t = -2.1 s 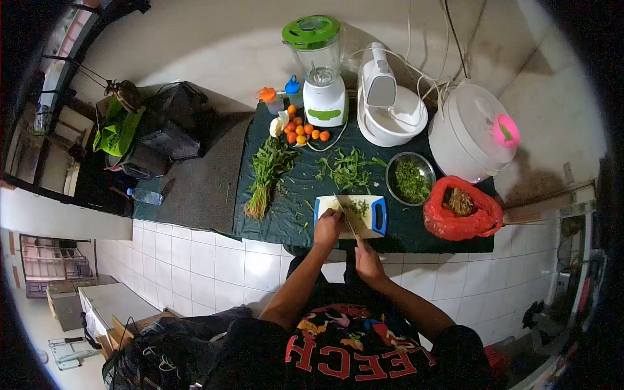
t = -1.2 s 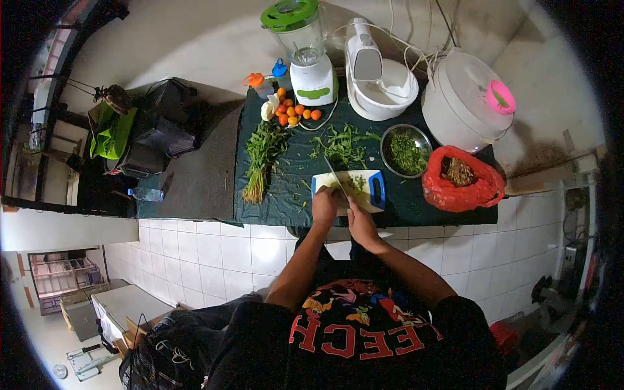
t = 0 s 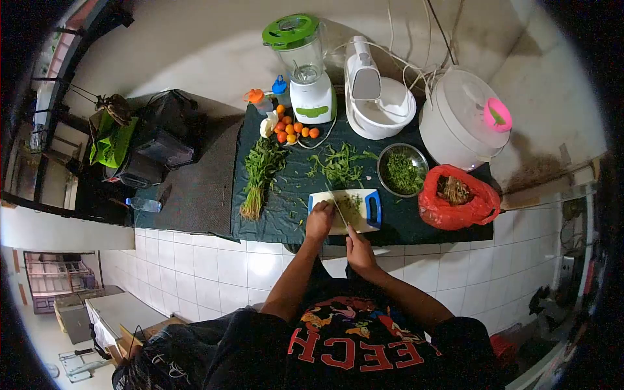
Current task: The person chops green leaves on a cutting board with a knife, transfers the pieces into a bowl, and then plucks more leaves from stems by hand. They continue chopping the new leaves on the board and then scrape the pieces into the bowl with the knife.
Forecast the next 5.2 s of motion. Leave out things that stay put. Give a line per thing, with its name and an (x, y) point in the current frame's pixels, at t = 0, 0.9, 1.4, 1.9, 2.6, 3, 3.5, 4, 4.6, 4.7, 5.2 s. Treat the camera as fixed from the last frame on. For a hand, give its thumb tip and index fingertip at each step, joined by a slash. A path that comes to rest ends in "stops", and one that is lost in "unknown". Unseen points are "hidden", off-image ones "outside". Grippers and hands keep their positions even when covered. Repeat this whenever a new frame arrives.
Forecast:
kitchen knife with purple handle: (341, 214) (339, 207) (339, 216) (338, 215) (336, 214) (337, 215) (332, 204) (330, 203) (341, 211) (347, 213) (345, 222)
left hand: (333, 209)/(332, 205) (332, 211)/(332, 205) (330, 213)/(329, 204) (329, 211)/(329, 206) (325, 214)/(327, 208) (327, 213)/(326, 208) (328, 213)/(325, 210) (328, 215)/(324, 211) (330, 221)/(329, 214) (331, 222)/(333, 216) (325, 219)/(326, 223)
right hand: (348, 237)/(350, 222) (344, 229)/(347, 216) (343, 233)/(347, 220) (344, 240)/(347, 226) (341, 232)/(343, 217) (342, 237)/(345, 223) (337, 226)/(340, 213) (336, 229)/(339, 217) (344, 232)/(346, 217) (352, 233)/(354, 218) (354, 246)/(354, 232)

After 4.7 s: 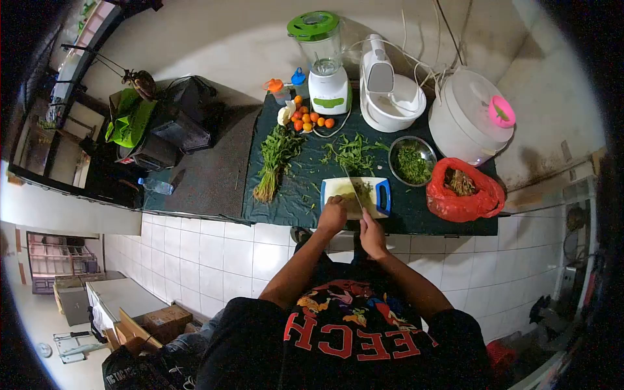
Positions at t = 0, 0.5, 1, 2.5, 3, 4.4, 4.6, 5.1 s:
kitchen knife with purple handle: (358, 198) (356, 207) (371, 200) (380, 187) (379, 202) stops
small bunch of green leaves: hidden hidden (351, 190) (355, 154) (351, 153) (355, 149) (356, 152) (357, 162)
left hand: (343, 205)/(345, 200) (337, 202)/(338, 206) (351, 191)/(349, 189) (352, 155)/(354, 153) (347, 150)/(349, 148) (353, 146)/(354, 148) (353, 150)/(355, 151) (355, 163)/(356, 159)
right hand: (362, 217)/(365, 203) (363, 230)/(364, 217) (379, 226)/(380, 212) (377, 199)/(379, 192) (364, 162)/(365, 161) (359, 148)/(358, 145) (359, 151)/(359, 146) (364, 162)/(361, 157)

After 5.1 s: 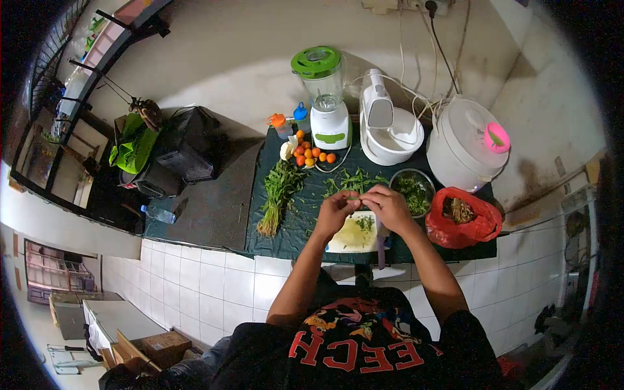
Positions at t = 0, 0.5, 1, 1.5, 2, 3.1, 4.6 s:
small bunch of green leaves: (360, 200) (360, 202) (354, 204) (352, 209) (350, 214) (368, 231) (341, 232)
left hand: (358, 201)/(359, 196) (353, 207)/(353, 198) (347, 197)/(353, 193) (345, 200)/(344, 199) (355, 212)/(348, 203) (368, 236)/(367, 226) (340, 225)/(342, 228)
right hand: (367, 200)/(364, 194) (370, 197)/(370, 193) (360, 207)/(362, 202) (355, 211)/(354, 210) (357, 220)/(352, 207) (372, 232)/(373, 229) (381, 247)/(391, 233)

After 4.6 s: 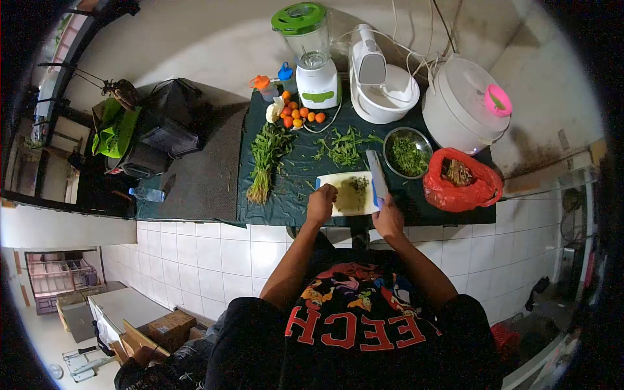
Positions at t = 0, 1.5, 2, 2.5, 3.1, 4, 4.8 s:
kitchen knife with purple handle: (379, 185) (379, 216) (374, 228) (374, 218) (371, 205) (363, 207) (369, 206)
small bunch of green leaves: (334, 195) (320, 200) (322, 201) (326, 198) (330, 203) (328, 198) (346, 191)
left hand: (333, 188)/(335, 190) (313, 192)/(316, 193) (318, 196)/(320, 197) (323, 190)/(324, 191) (329, 199)/(329, 199) (329, 196)/(325, 194) (351, 197)/(351, 192)
right hand: (377, 209)/(387, 195) (397, 238)/(387, 225) (390, 245)/(380, 234) (397, 240)/(389, 224) (387, 228)/(385, 213) (379, 230)/(376, 216) (380, 228)/(379, 218)

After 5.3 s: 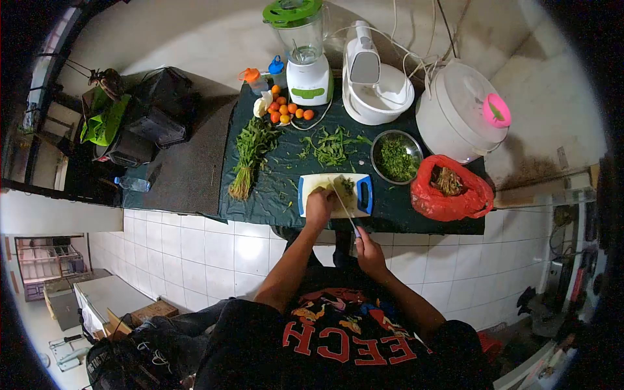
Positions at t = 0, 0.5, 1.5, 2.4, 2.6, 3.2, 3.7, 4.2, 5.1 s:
kitchen knife with purple handle: (347, 213) (340, 200) (338, 200) (339, 194) (335, 195) stops
right hand: (358, 237)/(359, 224) (349, 227)/(351, 216) (351, 234)/(350, 209) (348, 224)/(346, 197) (348, 228)/(346, 202) (347, 225)/(346, 201) stops

